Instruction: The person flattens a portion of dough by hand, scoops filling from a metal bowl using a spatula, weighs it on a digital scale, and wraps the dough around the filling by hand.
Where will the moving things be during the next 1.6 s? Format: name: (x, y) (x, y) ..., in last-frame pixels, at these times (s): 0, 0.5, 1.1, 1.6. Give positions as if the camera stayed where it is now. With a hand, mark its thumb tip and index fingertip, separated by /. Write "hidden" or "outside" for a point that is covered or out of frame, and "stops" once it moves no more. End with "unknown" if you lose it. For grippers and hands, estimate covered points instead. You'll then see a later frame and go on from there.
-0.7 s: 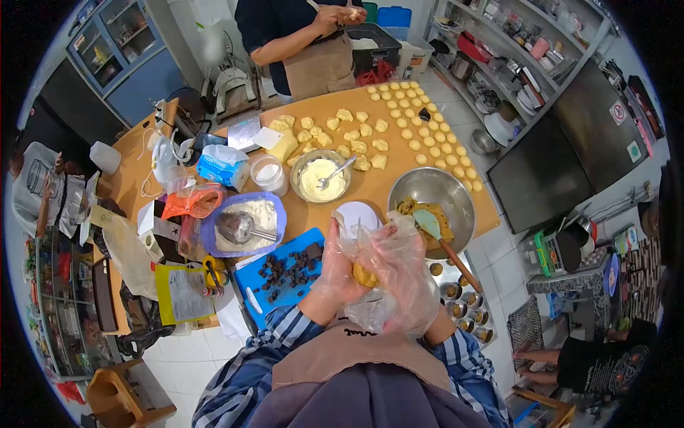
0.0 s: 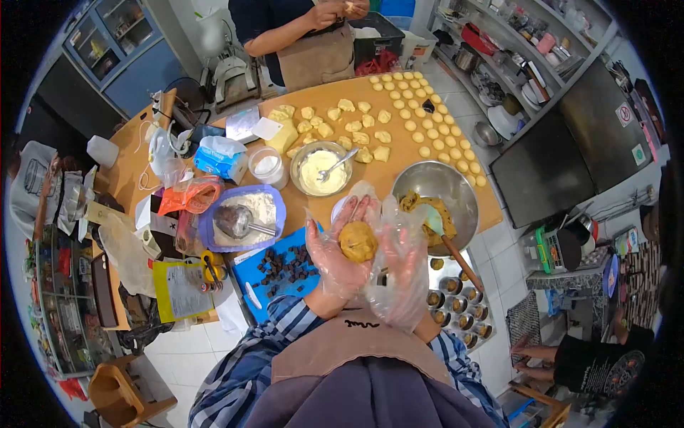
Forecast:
yellow-brown dough ball: (357, 242) (355, 235) (379, 257) (395, 284)
left hand: (307, 219)/(358, 199) (294, 222)/(345, 187) (321, 210)/(392, 201) (360, 217)/(424, 240)
right hand: (364, 275)/(377, 232) (360, 271)/(381, 222) (449, 270)/(395, 243) (447, 290)/(426, 242)

